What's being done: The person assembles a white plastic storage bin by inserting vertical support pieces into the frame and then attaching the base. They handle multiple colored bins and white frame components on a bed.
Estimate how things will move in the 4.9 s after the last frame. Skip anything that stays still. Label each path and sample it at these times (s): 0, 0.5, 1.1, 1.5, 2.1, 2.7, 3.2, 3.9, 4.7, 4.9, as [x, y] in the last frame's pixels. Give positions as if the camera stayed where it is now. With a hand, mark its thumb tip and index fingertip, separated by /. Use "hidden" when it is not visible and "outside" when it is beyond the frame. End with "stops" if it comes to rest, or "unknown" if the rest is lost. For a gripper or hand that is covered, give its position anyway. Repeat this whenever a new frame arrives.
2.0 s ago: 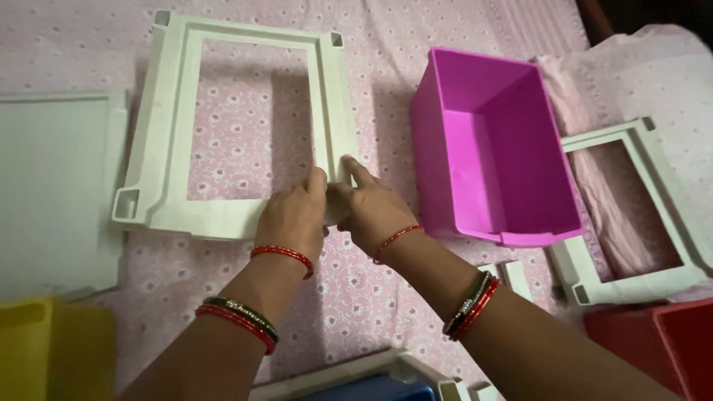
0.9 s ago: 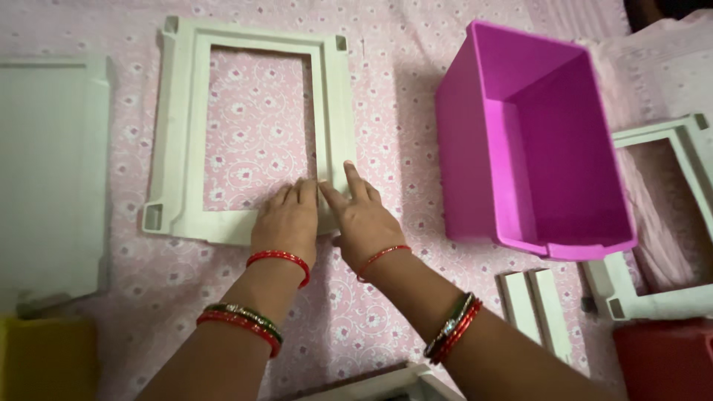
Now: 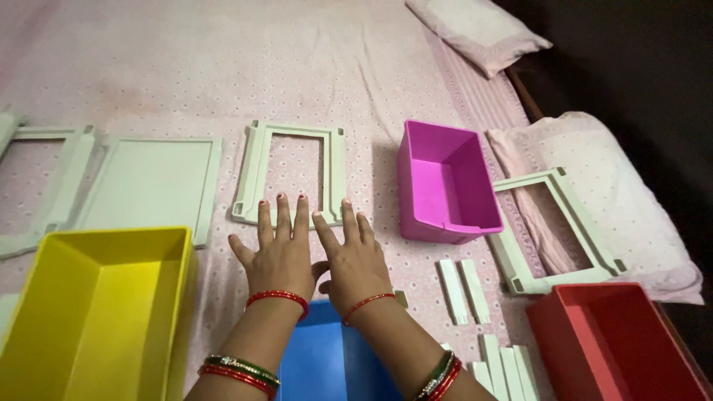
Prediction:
blue plastic bin: [329, 354] [329, 354] [329, 354] [329, 354] [334, 377] outside outside outside outside outside
left hand: [326, 268]/[303, 199] outside/[274, 318] outside outside outside outside outside outside outside outside
right hand: [328, 289]/[317, 214] outside/[304, 323] outside outside outside outside outside outside outside outside

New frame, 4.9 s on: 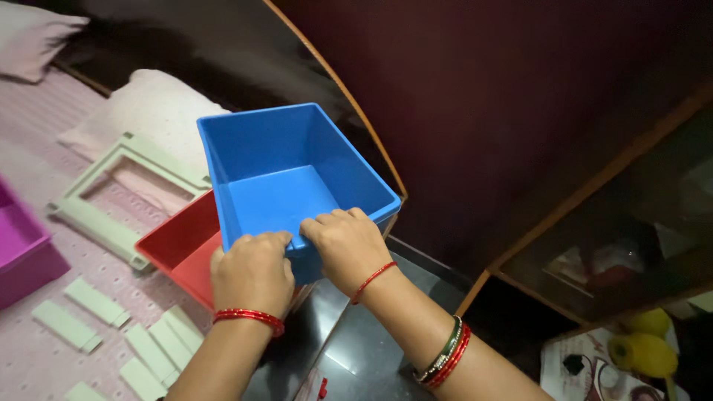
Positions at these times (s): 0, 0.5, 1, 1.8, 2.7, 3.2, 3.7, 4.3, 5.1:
blue plastic bin: [287, 184] [332, 161] [350, 165] [344, 180] [377, 175] stops
left hand: [282, 259]/[286, 239] [334, 216]/[333, 207] [358, 208]/[358, 206] [370, 246]/[365, 241] [362, 235]/[350, 201] [339, 277]/[307, 239] outside/[196, 398] outside outside
right hand: [326, 254]/[312, 238] [364, 202]/[355, 198] [380, 197]/[376, 196] [398, 240]/[386, 232] [371, 230]/[360, 201] [357, 258]/[320, 235] outside/[206, 400] outside outside

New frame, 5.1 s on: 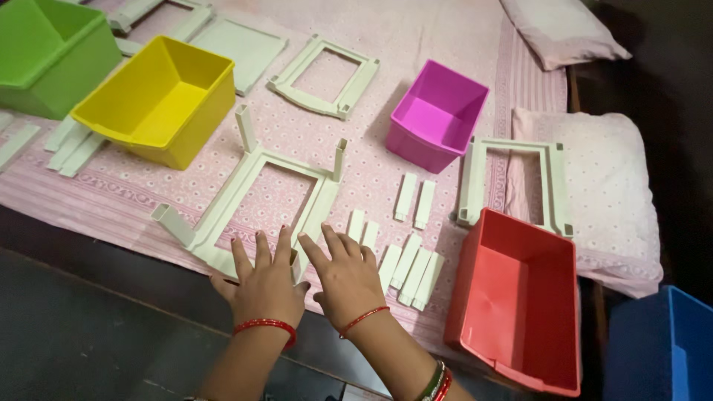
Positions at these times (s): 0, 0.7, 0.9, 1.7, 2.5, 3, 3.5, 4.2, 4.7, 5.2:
white plastic support post: [296, 265] [296, 265] [301, 251] [299, 276] [324, 262] [326, 240] [340, 259] [335, 280] stops
white plastic support post: [340, 159] [340, 159] [340, 159] [340, 159] [340, 159] [340, 159] [340, 159] [340, 159] [347, 144] [349, 150]
left hand: [307, 290]/[286, 229] [298, 256]/[290, 219] [300, 257]/[300, 230] [308, 249]/[304, 240] [326, 235]/[321, 234] [330, 229]/[320, 219] [330, 237]/[334, 224] [332, 191]/[326, 179] [343, 168]/[340, 148] [350, 165]/[350, 163]
right hand: [319, 299]/[303, 235] [311, 266]/[302, 223] [309, 263]/[303, 223] [307, 261]/[298, 237] [306, 256]/[309, 233] [323, 238]/[334, 217] [336, 246]/[349, 237] [335, 191]/[350, 175] [342, 170]/[342, 165] [342, 179]/[346, 174]

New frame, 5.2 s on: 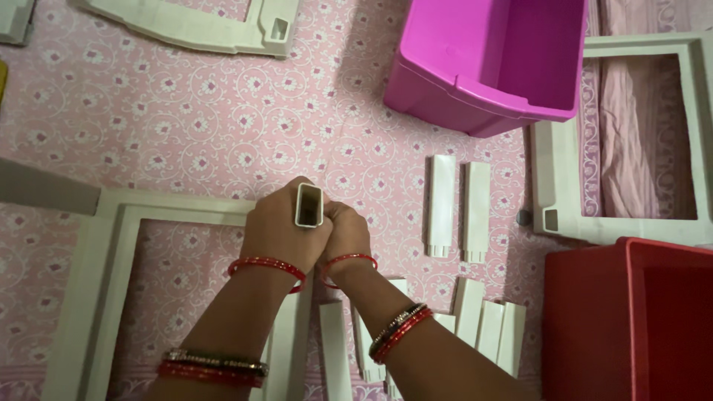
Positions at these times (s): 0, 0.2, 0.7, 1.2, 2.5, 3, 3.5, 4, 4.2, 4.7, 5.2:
white plastic support post: [309, 206] [306, 210] [304, 216] [326, 208] [393, 149] [360, 170] stops
white plastic support post: [47, 187] [47, 187] [47, 187] [47, 187] [47, 187] [47, 187] [47, 187] [47, 187] [47, 187] [54, 191] [80, 203]
left hand: [322, 215]/[320, 204] [319, 212]/[320, 203] [316, 213]/[325, 200] [348, 197]/[340, 190] [368, 190]/[353, 142] [300, 201]/[283, 126] outside outside outside [18, 228]/[21, 157] [70, 189]/[66, 187]
right hand: [309, 230]/[317, 210] [310, 220]/[316, 212] [312, 211]/[315, 208] [309, 224]/[320, 222] [374, 186]/[409, 157] [319, 199]/[346, 129] [16, 264]/[1, 149] outside/[3, 177] [24, 232]/[67, 163] [91, 227]/[115, 192] [112, 232]/[128, 196]

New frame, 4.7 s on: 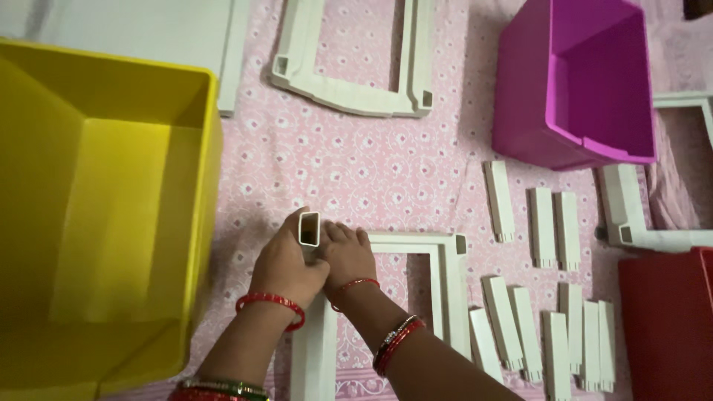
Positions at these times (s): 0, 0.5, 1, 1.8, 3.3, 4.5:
white plastic support post: [309, 232] [309, 240] [307, 248] [326, 165] [413, 174] [403, 160]
left hand: [321, 262]/[304, 209] [327, 230]/[316, 228] [326, 236]/[320, 221] [355, 192]/[332, 174] [406, 204]/[409, 161] outside
right hand: [315, 257]/[320, 228] [322, 260]/[322, 230] [318, 263]/[322, 232] [352, 217]/[364, 166] [424, 201]/[460, 158] outside

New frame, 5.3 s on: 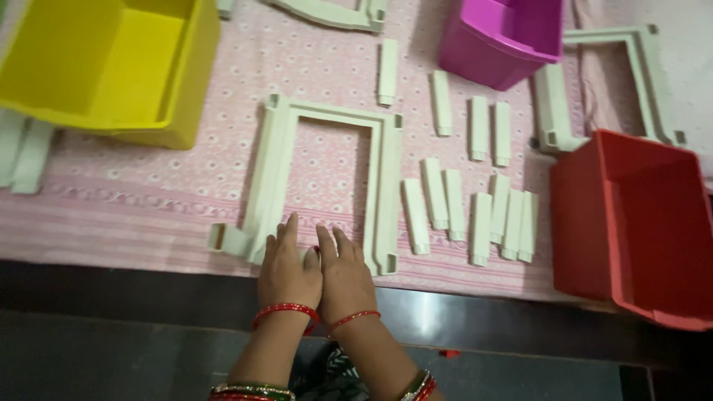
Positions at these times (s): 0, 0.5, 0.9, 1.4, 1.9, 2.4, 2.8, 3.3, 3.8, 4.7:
white plastic frame: [328, 184] [328, 184] [328, 184] [328, 184] [328, 184] [328, 184] [328, 184] [328, 184] [328, 184] [310, 155]
white plastic support post: [228, 239] [228, 239] [224, 245] [221, 254] [205, 192] [337, 125] [419, 128] [426, 120] [419, 127] [448, 78]
left hand: [312, 253]/[292, 215] [243, 246]/[220, 268] [224, 225]/[211, 221] [221, 233]/[215, 236] [219, 187]/[199, 191] [343, 139]/[313, 129] [404, 131]/[380, 115] [406, 138]/[382, 115] [402, 147]/[388, 124] [379, 110]/[375, 111]
right hand: [318, 276]/[323, 229] [256, 264]/[247, 216] [245, 244]/[236, 229] [251, 247]/[236, 232] [241, 211]/[236, 164] [337, 162]/[358, 135] [409, 141]/[443, 124] [418, 134]/[437, 120] [412, 138]/[429, 122] [398, 97]/[418, 64]

